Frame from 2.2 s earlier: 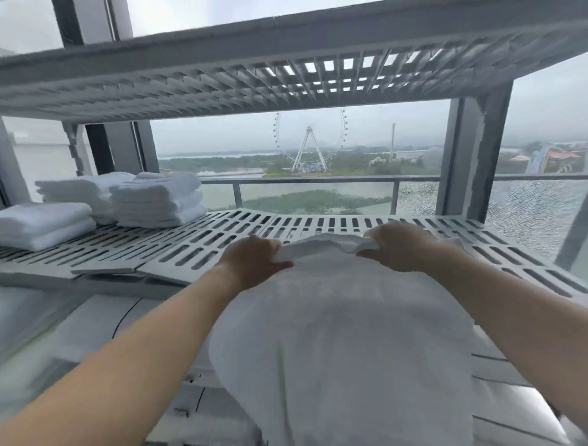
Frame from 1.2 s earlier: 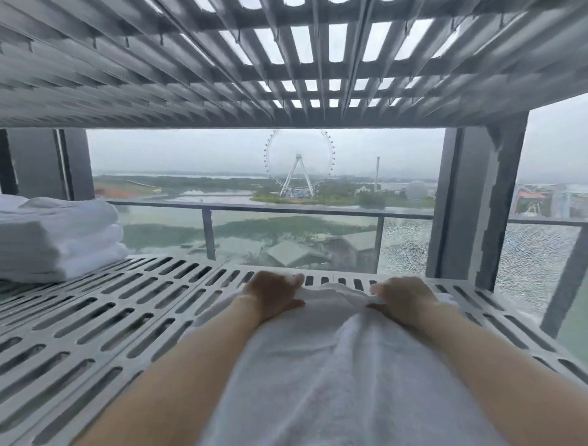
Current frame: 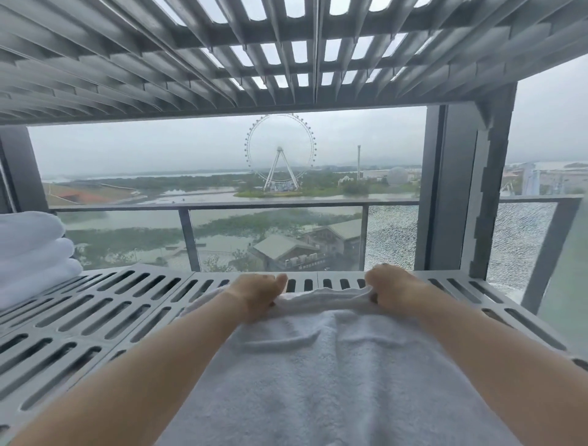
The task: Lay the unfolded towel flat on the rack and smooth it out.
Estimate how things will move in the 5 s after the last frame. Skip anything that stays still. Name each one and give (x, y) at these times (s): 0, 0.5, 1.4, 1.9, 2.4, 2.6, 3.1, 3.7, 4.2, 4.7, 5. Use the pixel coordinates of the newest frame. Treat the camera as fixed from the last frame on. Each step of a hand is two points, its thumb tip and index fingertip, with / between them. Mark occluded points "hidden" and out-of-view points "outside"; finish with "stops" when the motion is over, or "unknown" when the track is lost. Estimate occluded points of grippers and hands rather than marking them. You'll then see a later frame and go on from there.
white bath towel: (333, 377) (334, 390) outside hidden hidden hidden outside (325, 348) (313, 354) (331, 362) (332, 371)
left hand: (268, 289)/(277, 285) (263, 291)/(270, 292) outside/(182, 434) unknown
right hand: (377, 289)/(375, 293) (361, 299)/(366, 297) (353, 438)/(373, 432) outside unknown

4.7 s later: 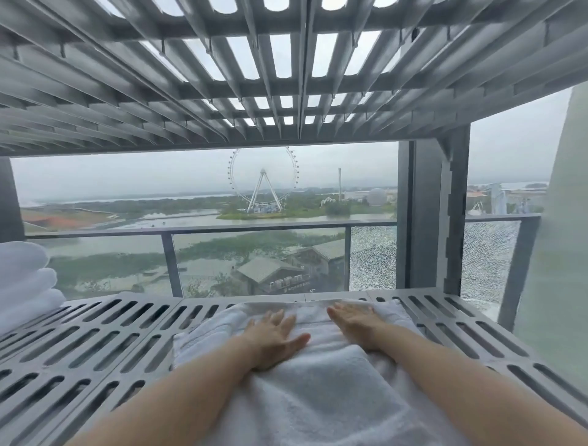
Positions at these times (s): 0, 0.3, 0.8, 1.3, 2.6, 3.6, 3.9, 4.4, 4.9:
white bath towel: (322, 382) (322, 391) (333, 396) (339, 381) (285, 386) (295, 373) (295, 379) (301, 382) (289, 381)
left hand: (307, 336)/(293, 311) (317, 339)/(307, 319) (320, 334)/(311, 315) (344, 328)/(337, 307) (193, 320)/(198, 320) (215, 324)/(212, 316) (211, 326)/(206, 299) (217, 326)/(219, 301) (201, 305)/(217, 296)
right hand: (329, 312)/(331, 302) (328, 328)/(329, 320) (328, 319)/(329, 309) (341, 315)/(344, 301) (214, 330)/(223, 319) (223, 318)/(234, 316) (225, 327)/(238, 305) (223, 325)/(237, 308) (236, 332)/(249, 311)

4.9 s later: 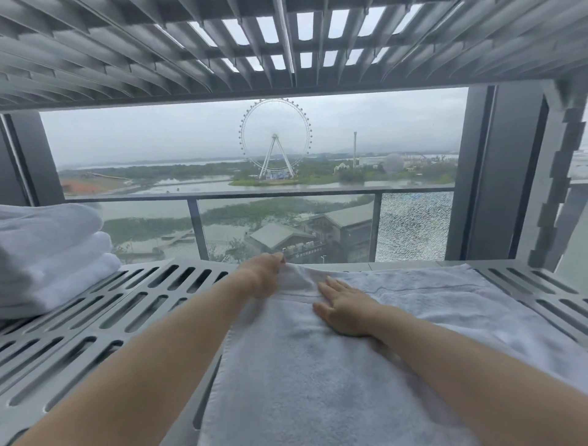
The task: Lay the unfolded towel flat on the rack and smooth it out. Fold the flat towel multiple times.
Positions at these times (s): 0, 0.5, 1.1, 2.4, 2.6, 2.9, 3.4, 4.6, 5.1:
white bath towel: (372, 354) (372, 350) (381, 353) (406, 381) (406, 385) (405, 390) (434, 423) outside outside
left hand: (271, 273)/(284, 264) (311, 296)/(306, 287) (355, 303)/(342, 292) (372, 320)/(355, 292) (397, 345)/(378, 313) (386, 369)/(370, 333) outside/(468, 406) outside outside
right hand: (312, 302)/(317, 280) (311, 296)/(314, 278) (359, 293)/(365, 275) (404, 324)/(396, 297) (407, 337)/(395, 308) (450, 373)/(429, 338) outside/(503, 405) outside outside

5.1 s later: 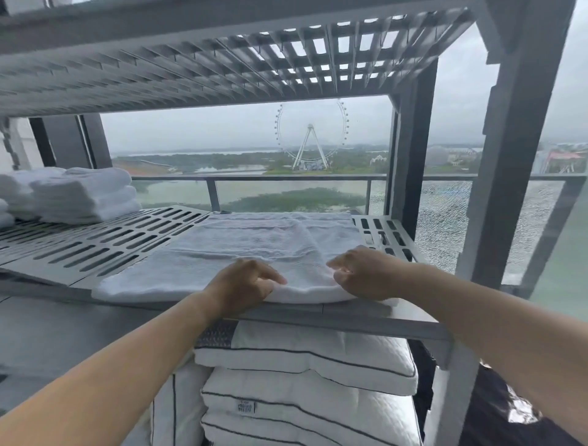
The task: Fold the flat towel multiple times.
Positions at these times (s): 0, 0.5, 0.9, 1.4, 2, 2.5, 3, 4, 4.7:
white bath towel: (268, 251) (267, 250) (273, 259) (274, 262) (272, 266) (274, 264) (274, 259) (273, 247) (264, 249)
left hand: (269, 284)/(286, 285) (297, 244)/(293, 258) (295, 244)/(293, 235) (303, 231)/(298, 222) (299, 235)/(294, 224) (298, 235)/(294, 223) (265, 247)/(259, 236) (249, 251)/(247, 233) (220, 258)/(224, 245)
right hand: (335, 269)/(337, 277) (327, 245)/(319, 242) (318, 238)/(322, 236) (305, 227)/(309, 224) (311, 225)/(319, 219) (311, 225)/(320, 219) (299, 236)/(310, 232) (271, 245)/(275, 233) (224, 261)/(227, 250)

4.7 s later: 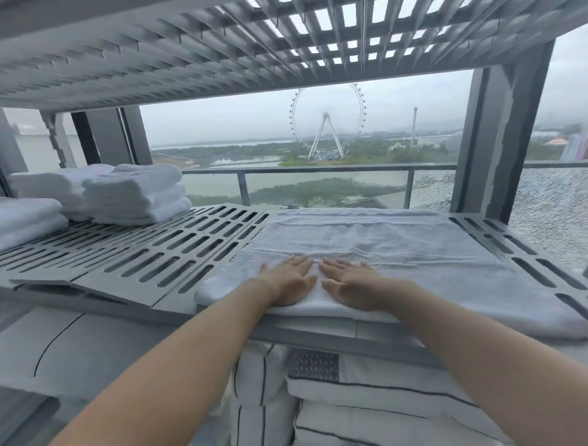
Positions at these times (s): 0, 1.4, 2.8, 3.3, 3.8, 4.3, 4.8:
white bath towel: (367, 260) (353, 261) (370, 238) (364, 237) (361, 242) (365, 236) (374, 242)
left hand: (316, 272)/(312, 254) (349, 288)/(347, 265) (291, 230)/(296, 232) (304, 220)/(310, 224) (320, 237)/(312, 238) (402, 271)/(407, 245) (372, 265)/(391, 259)
right hand: (322, 276)/(317, 259) (364, 291)/(364, 265) (453, 235)/(451, 236) (435, 224)/(431, 232) (416, 232)/(417, 239) (428, 275)/(419, 250) (471, 279)/(445, 272)

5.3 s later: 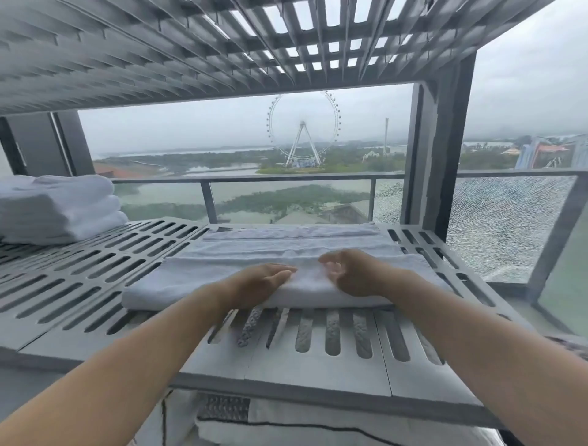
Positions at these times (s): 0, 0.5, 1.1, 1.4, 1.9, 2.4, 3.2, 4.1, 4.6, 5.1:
white bath towel: (287, 263) (287, 263) (284, 261) (287, 261) (286, 258) (280, 262) (286, 262) (277, 262) (252, 260) (273, 264)
left hand: (289, 272)/(299, 269) (243, 252)/(237, 259) (240, 248)/(227, 260) (244, 250)/(236, 254) (293, 273)/(298, 253) (351, 264)/(349, 247) (333, 273)/(333, 261) (218, 267)/(230, 253) (251, 298)/(267, 277) (238, 287)/(271, 269)
right hand: (329, 269)/(319, 257) (335, 247)/(347, 262) (337, 240)/(357, 254) (335, 240)/(353, 254) (302, 267)/(301, 250) (342, 266)/(338, 256) (340, 268)/(340, 254) (259, 258)/(266, 247) (271, 280)/(273, 256) (315, 305)/(306, 292)

